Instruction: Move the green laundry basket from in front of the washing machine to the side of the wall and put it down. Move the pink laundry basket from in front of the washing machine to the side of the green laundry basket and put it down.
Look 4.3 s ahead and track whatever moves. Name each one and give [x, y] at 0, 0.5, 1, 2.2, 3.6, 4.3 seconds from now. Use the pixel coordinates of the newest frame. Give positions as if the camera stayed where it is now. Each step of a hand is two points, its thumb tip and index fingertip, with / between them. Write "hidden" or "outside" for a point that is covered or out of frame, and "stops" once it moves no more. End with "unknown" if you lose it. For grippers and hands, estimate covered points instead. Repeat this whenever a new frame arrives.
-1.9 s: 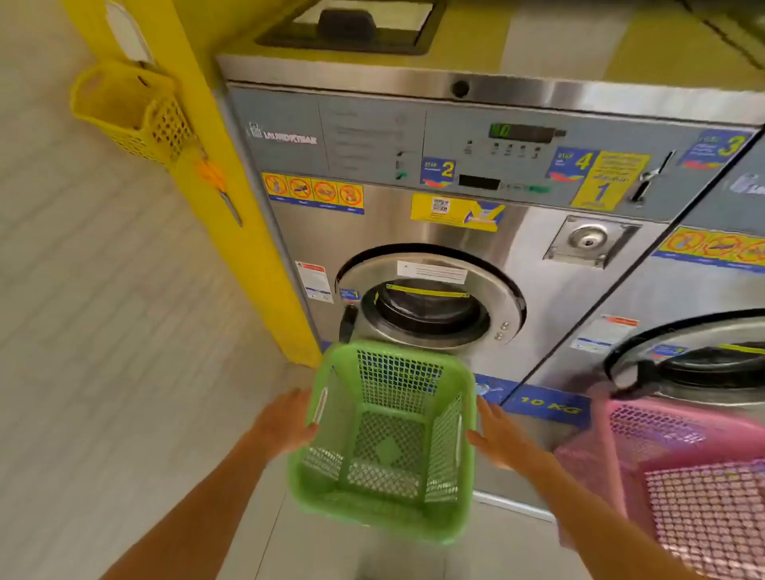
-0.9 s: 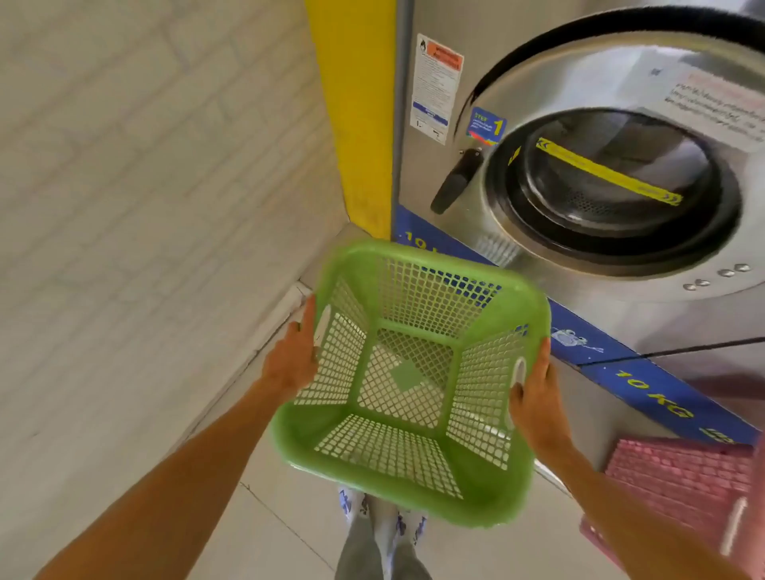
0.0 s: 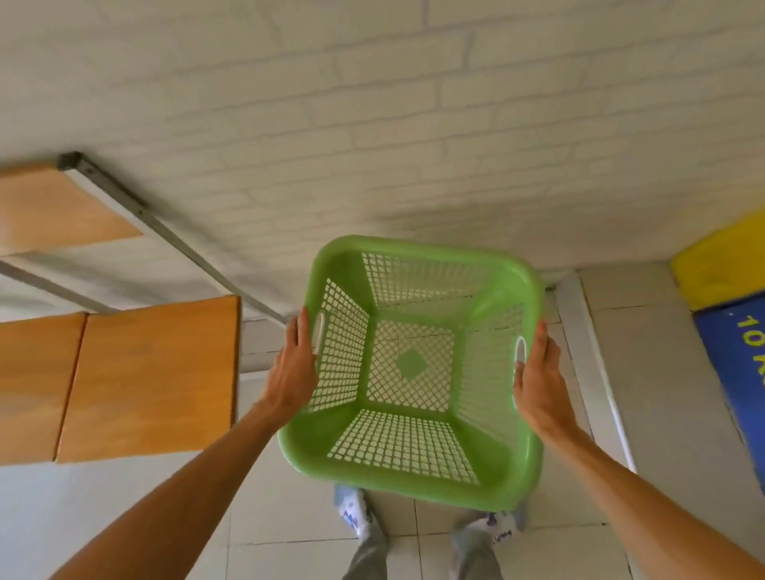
green laundry basket: [414, 371] [351, 380] [340, 365] [362, 370] [347, 344] [347, 344]
left hand: [316, 356]/[304, 304] [240, 383]/[239, 340] [239, 370]/[236, 329] [265, 381]/[254, 334] [202, 424]/[177, 363] outside
right hand: [519, 361]/[542, 319] [425, 348]/[438, 319] [401, 332]/[410, 304] [414, 340]/[421, 311] [312, 434]/[371, 376] outside

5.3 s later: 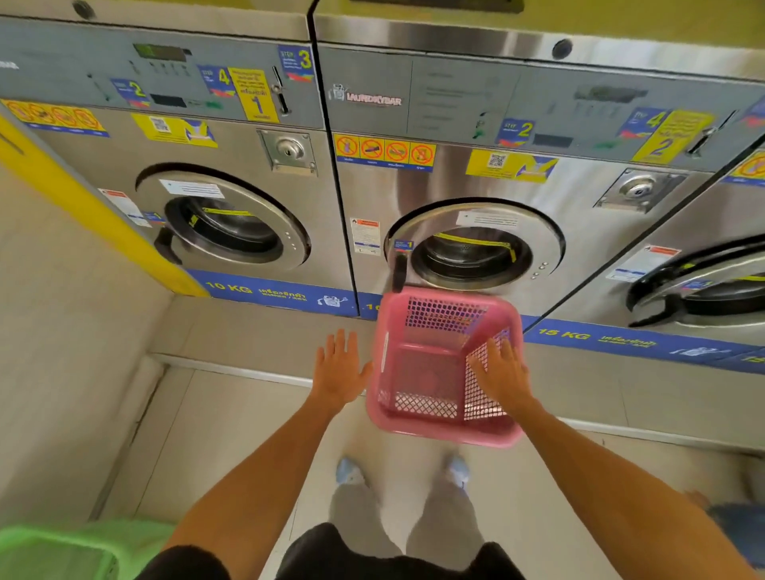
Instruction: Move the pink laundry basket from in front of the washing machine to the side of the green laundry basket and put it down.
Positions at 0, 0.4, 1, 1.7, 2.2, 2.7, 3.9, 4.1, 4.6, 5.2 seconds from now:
pink laundry basket: [443, 366] [443, 366] [442, 377] [430, 402] [325, 462] [195, 489] [126, 423] [131, 429] [132, 428] [129, 421]
left hand: [370, 360]/[348, 332] [398, 358]/[375, 335] [392, 358]/[378, 330] [369, 402]/[345, 373] [248, 522]/[167, 512] outside [63, 502]/[10, 503] [78, 503]/[30, 502] [90, 496]/[47, 495] [91, 480]/[46, 494]
right hand: [473, 358]/[488, 343] [488, 353]/[498, 334] [501, 361]/[516, 332] [493, 367]/[492, 333] [350, 370]/[343, 338] [180, 384]/[157, 353] [122, 355]/[102, 347] [130, 366]/[109, 359] [145, 365]/[124, 360] [150, 372]/[130, 361]

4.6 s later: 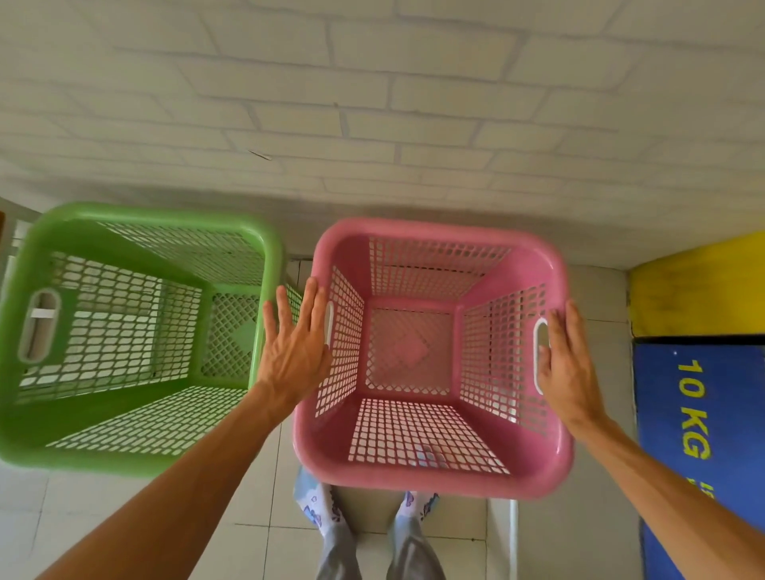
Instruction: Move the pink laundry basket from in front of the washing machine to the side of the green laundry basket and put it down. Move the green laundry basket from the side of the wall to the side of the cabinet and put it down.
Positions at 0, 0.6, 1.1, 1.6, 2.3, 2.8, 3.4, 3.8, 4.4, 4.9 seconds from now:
green laundry basket: [143, 340] [143, 340] [143, 340] [143, 340] [143, 340] [143, 340] [197, 344] [191, 347] outside outside
left hand: [320, 350]/[318, 289] [344, 347]/[320, 288] [320, 354]/[286, 284] outside outside outside [38, 323]/outside outside outside unknown
right hand: [545, 353]/[553, 315] [529, 357]/[549, 317] [528, 367]/[560, 319] [389, 528]/[441, 409] outside/[71, 460] [188, 356]/[235, 304] [249, 337]/[267, 289] [249, 326]/[266, 281] outside unknown

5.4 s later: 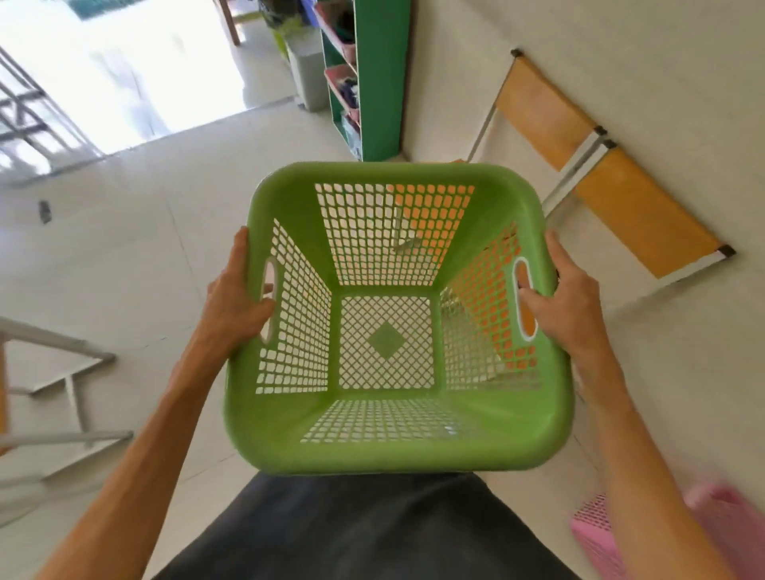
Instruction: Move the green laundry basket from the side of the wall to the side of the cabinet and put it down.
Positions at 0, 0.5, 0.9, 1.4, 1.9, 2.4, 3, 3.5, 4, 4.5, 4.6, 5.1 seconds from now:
green laundry basket: [396, 323] [291, 235] [242, 113] [249, 44] [265, 0] [350, 40] [393, 106] [393, 125] stops
left hand: [293, 297]/[252, 225] [195, 224]/[147, 170] [157, 110]/[108, 64] [196, 39]/outside outside [329, 18]/outside [372, 83]/[391, 77] [375, 107]/[389, 100] [376, 103]/[389, 99] [378, 111]/[390, 98] [381, 107]/[392, 93] [379, 35]/[392, 25]
right hand: [520, 289]/[547, 227] [397, 199]/[409, 139] [336, 88]/[345, 37] [335, 52]/[354, 11] [336, 48]/[366, 18] [399, 87]/[421, 65] [419, 155]/[431, 144] [417, 166]/[424, 160] [415, 167]/[420, 162] [410, 163]/[422, 159] [406, 157]/[423, 152] [395, 74]/[414, 86]

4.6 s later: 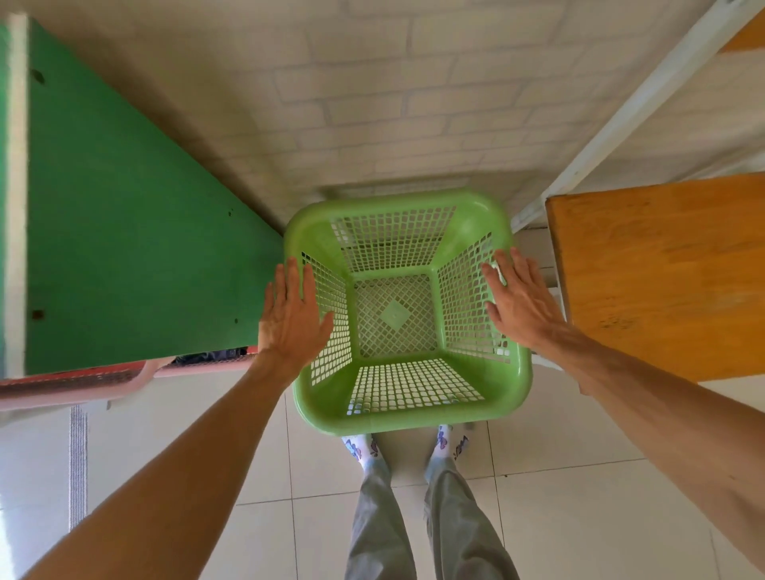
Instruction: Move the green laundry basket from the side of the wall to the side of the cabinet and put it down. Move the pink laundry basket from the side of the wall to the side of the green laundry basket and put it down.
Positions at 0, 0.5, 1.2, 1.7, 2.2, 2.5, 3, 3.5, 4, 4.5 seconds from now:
left hand: [334, 310]/[303, 265] [396, 375]/[308, 257] unknown
right hand: [491, 309]/[492, 267] [593, 360]/[618, 291] unknown

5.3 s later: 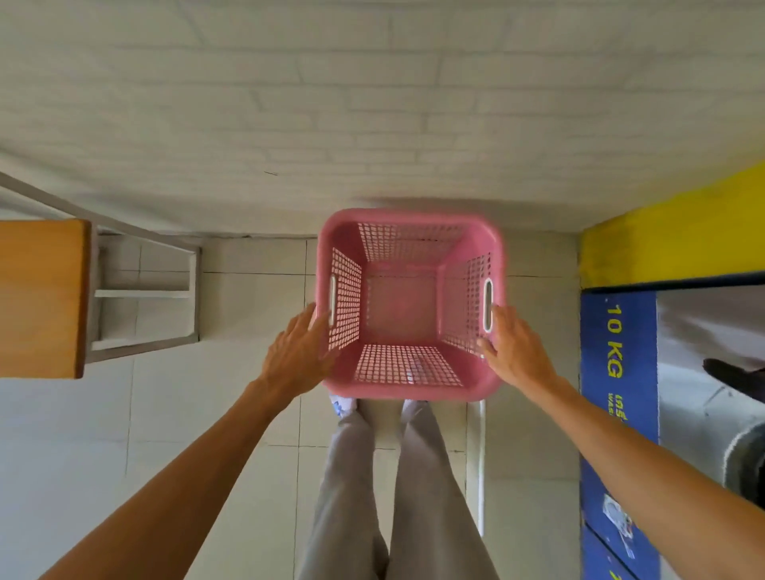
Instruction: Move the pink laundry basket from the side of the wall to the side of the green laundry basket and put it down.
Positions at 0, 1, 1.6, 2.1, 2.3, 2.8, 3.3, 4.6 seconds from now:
pink laundry basket: [409, 305] [405, 322] [267, 417] outside outside outside outside outside
left hand: [343, 350]/[329, 307] [324, 325]/[294, 288] [77, 543]/outside outside outside outside outside outside
right hand: [479, 340]/[492, 307] [486, 307]/[505, 273] [343, 327]/[292, 236] outside outside outside outside outside

